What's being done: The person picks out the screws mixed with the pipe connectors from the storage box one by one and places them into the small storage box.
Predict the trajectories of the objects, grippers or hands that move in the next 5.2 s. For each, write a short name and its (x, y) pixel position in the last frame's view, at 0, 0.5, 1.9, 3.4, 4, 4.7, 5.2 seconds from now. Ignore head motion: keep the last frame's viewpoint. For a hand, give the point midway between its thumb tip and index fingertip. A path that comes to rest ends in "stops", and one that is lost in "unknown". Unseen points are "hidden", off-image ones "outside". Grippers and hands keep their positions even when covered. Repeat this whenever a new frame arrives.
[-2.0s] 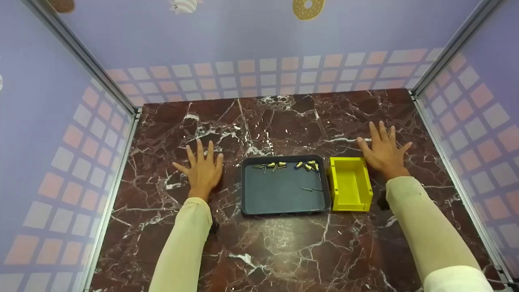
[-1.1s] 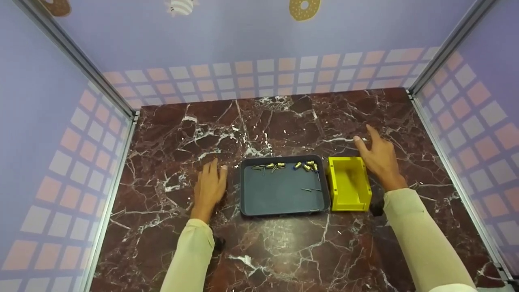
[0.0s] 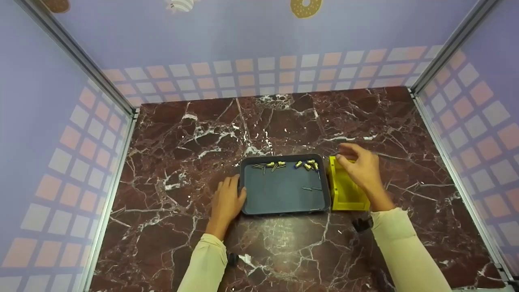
right hand: (336, 147) (320, 156) (302, 168) (285, 164) stops

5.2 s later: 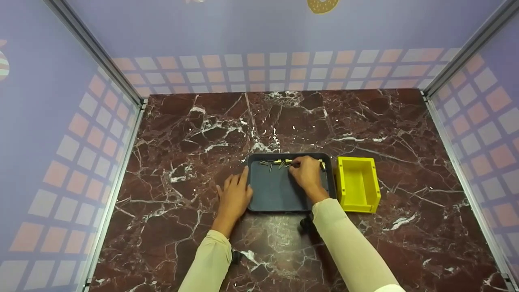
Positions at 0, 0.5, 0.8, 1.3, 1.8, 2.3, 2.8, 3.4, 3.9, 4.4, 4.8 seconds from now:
small metal screw: (289, 165) (290, 165) (289, 169) (291, 169) (290, 169) (291, 167) (297, 165) (313, 162) (335, 161) (356, 166) (359, 169)
right hand: (288, 162) (288, 163) (288, 165) (291, 170) (292, 169) (292, 168) (297, 164) (314, 161) (334, 160) (355, 165) (358, 167)

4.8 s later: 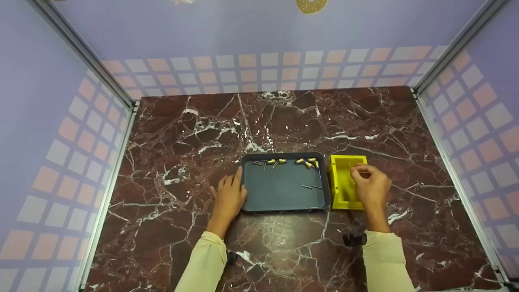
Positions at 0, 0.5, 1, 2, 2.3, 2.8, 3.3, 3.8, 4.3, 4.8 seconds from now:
small metal screw: (351, 166) (349, 168) (349, 170) (352, 176) stops
right hand: (351, 165) (349, 166) (347, 166) (319, 167) (313, 171) (302, 173) (291, 166) (288, 164) (284, 164) (281, 162)

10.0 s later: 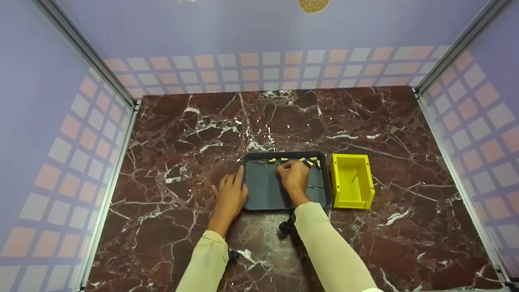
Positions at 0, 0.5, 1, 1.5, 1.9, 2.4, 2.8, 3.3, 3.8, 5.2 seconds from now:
small metal screw: (277, 165) (280, 164) (285, 162) (293, 162) (303, 160) (327, 157) (344, 159) (355, 165) (356, 168) hidden
right hand: (277, 165) (280, 164) (285, 163) (293, 162) (301, 160) (324, 156) (342, 158) (352, 162) (355, 166) (331, 167)

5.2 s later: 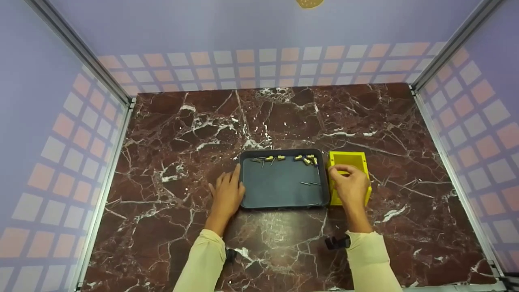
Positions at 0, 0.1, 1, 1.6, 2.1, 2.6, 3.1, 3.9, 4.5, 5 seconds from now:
right hand: (328, 165) (325, 166) (302, 171) (288, 163) (283, 160) (277, 159) (273, 161) stops

